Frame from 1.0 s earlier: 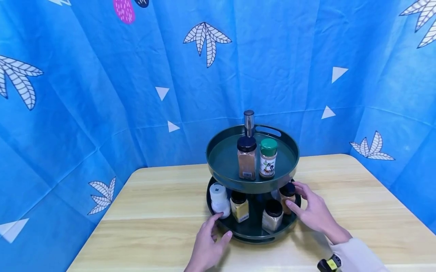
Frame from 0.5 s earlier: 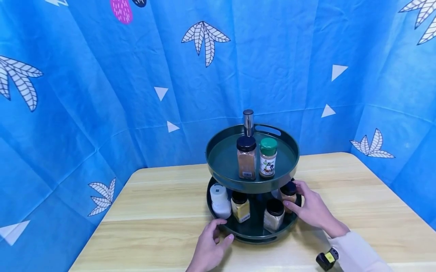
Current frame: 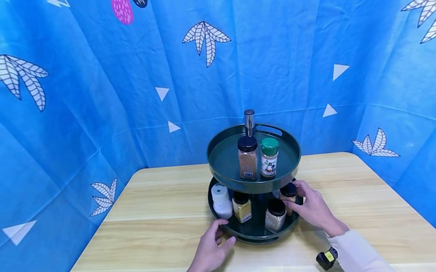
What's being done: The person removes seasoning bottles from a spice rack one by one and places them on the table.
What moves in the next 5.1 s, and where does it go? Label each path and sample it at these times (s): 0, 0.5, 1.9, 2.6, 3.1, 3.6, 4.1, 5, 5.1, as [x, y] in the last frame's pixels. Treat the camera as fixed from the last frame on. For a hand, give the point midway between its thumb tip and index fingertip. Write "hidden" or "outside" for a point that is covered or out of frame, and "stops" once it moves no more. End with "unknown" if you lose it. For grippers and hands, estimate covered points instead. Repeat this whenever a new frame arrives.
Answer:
black-lidded jar of orange-brown spice: [289, 199] [289, 198] [291, 195] [292, 193] [294, 191] [298, 189] [301, 187] [307, 187] [308, 187]
right hand: [287, 194] [287, 194] [288, 189] [290, 187] [293, 184] [297, 183] [301, 182] [308, 181] [308, 181]

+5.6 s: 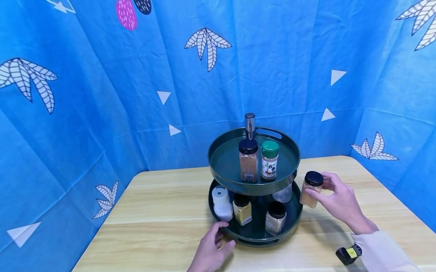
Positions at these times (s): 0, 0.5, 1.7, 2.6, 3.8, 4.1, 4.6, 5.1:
black-lidded jar of orange-brown spice: [311, 190] [313, 190] [316, 192] [316, 196] [313, 200] stops
right hand: [312, 184] [314, 185] [317, 186] [316, 189] [314, 194] stops

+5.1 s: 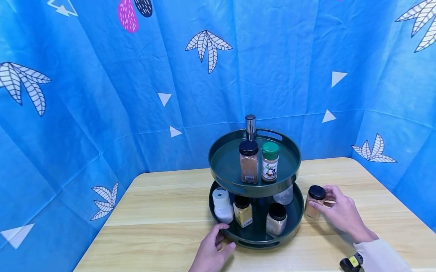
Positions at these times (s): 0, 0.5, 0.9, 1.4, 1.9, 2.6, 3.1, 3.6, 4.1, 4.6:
right hand: [315, 197] [315, 196] [314, 194] [313, 187] [303, 190] [276, 210] [271, 212] [271, 213] [271, 211] [271, 209]

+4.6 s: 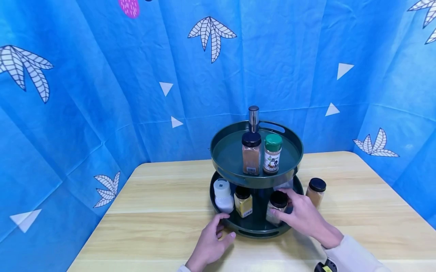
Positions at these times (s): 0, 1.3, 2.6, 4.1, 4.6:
black-lidded jar of pale beige spice: [277, 208] [278, 205] [282, 203] [290, 199] [293, 198]
right hand: [272, 201] [273, 197] [279, 195] [287, 190] [289, 189]

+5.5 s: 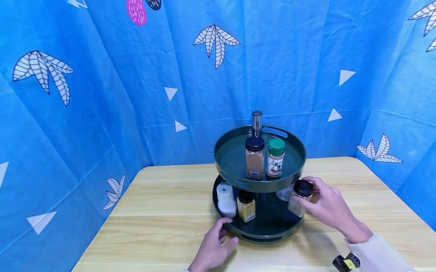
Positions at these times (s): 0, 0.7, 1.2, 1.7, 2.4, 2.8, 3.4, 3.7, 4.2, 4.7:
black-lidded jar of pale beige spice: [300, 199] [305, 198] [308, 199] [310, 199] [315, 200] [317, 199] [320, 200] [320, 201] [319, 205] [318, 209]
right hand: [297, 190] [301, 189] [304, 190] [306, 190] [313, 189] [315, 189] [317, 190] [317, 191] [316, 193] [314, 197]

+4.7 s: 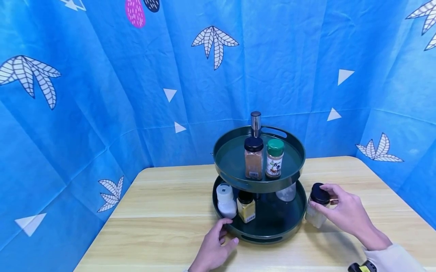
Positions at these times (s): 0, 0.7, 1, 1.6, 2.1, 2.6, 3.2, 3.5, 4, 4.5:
right hand: [314, 197] [313, 203] [313, 204] [313, 206] [313, 205] [309, 200] [296, 200] [286, 203] [281, 214] [290, 221]

